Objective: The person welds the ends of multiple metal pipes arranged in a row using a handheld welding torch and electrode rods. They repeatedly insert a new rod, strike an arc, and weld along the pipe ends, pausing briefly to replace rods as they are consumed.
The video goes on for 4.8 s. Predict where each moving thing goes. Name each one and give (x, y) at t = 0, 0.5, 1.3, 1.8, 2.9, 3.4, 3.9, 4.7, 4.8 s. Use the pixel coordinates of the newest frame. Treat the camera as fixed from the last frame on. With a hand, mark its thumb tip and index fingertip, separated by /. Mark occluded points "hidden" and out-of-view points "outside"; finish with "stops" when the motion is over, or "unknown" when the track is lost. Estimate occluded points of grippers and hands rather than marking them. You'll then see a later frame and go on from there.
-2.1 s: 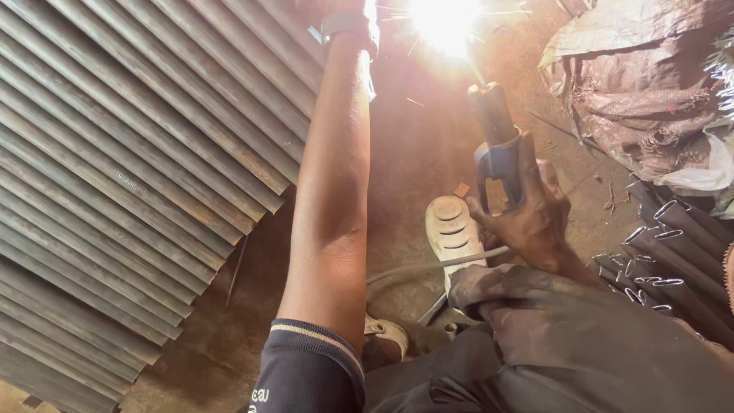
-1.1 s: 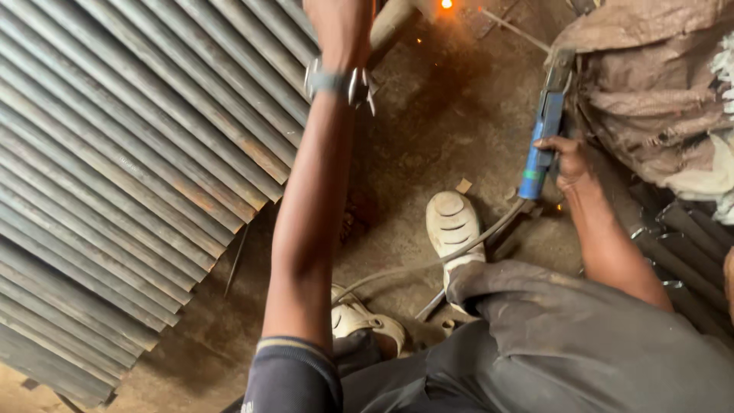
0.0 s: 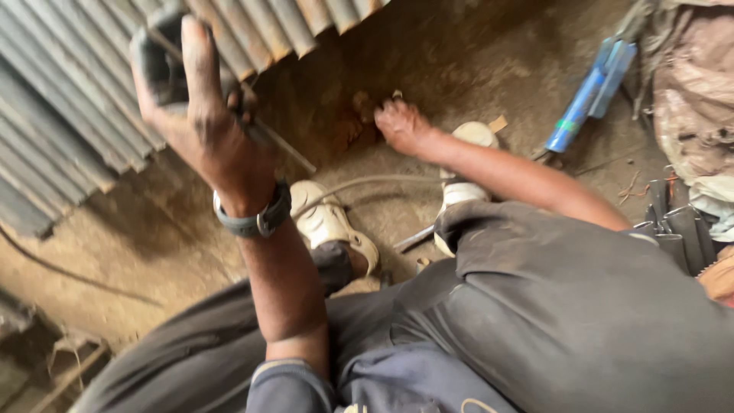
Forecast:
blue electrode holder with welding electrode: (596, 83) (596, 83) (596, 83) (596, 83) (607, 89) (552, 129) (539, 122) stops
thin metal rod: (255, 122) (427, 19) (419, 35) (428, 49) (432, 37) stops
small rusty metal disc: hidden (442, 87) outside stops
left hand: (191, 35)/(189, 27) (436, 73)/(426, 69) (399, 100)/(397, 96) (404, 104)/(401, 107) (410, 93)/(408, 96) stops
right hand: (380, 124)/(381, 120) (440, 86)/(433, 75) outside outside (614, 75)/(610, 67) (505, 171)/(598, 97) (494, 163)/(586, 92) stops

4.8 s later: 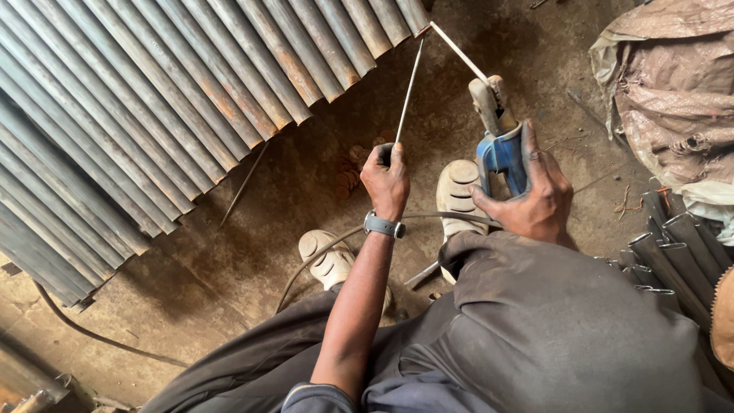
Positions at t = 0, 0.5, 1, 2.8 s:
blue electrode holder with welding electrode: (500, 149) (505, 155) (506, 147) (553, 149)
right hand: (474, 190)/(534, 118) (474, 187)/(531, 118) (471, 191)/(530, 116) (508, 181)/(586, 129)

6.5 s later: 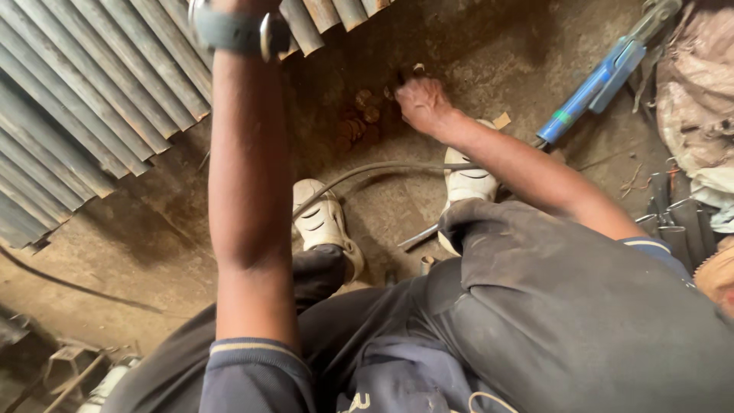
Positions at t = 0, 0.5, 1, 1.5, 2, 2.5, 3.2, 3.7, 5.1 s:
blue electrode holder with welding electrode: (603, 78) (603, 78) (603, 78) (603, 78) (603, 78) (603, 78) (588, 79) (543, 147) (478, 129)
thin metal rod: hidden hidden hidden outside (393, 44) (408, 25) (421, 17) stops
small rusty metal disc: hidden (444, 120) (487, 117) (458, 7) outside outside outside stops
right hand: (407, 100)/(414, 105) (449, 116)/(459, 117) (481, 128)/(484, 108) (449, 16)/outside outside outside (583, 74)/(584, 77) (484, 190)/(548, 146) (424, 173)/(508, 124)

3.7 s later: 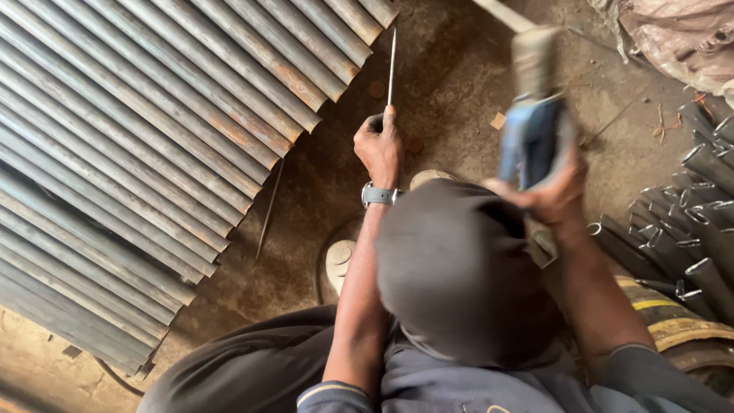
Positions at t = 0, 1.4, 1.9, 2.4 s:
blue electrode holder with welding electrode: (532, 120) (466, 128) stops
left hand: (389, 106)/(390, 118) (390, 106)/(391, 119) (391, 117)/(393, 118) (394, 120)/(394, 121)
right hand: (502, 181)/(544, 121) (441, 187)/(495, 116) (440, 185)/(495, 115) (492, 182)/(494, 117)

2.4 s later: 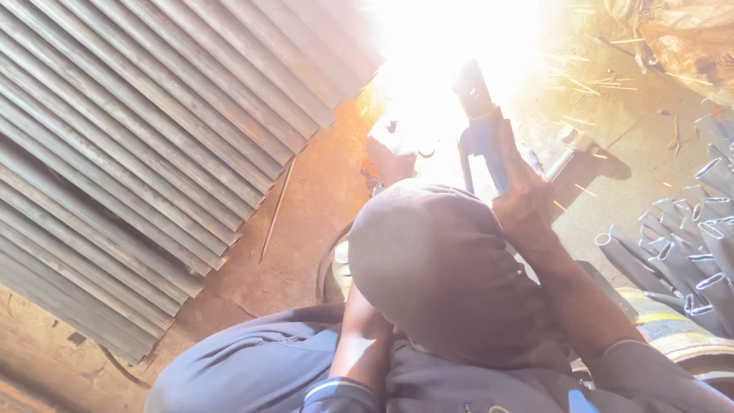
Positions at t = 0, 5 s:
blue electrode holder with welding electrode: (484, 132) (564, 102)
right hand: (503, 186)/(510, 120) (405, 103)/(401, 88)

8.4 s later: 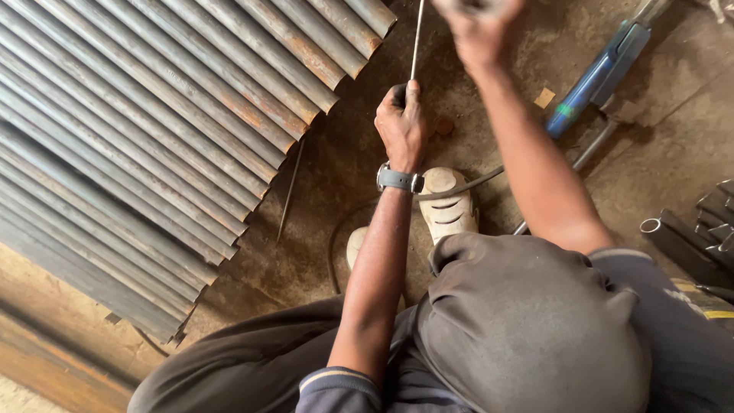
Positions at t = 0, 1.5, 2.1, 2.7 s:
blue electrode holder with welding electrode: (603, 71) (478, 120) stops

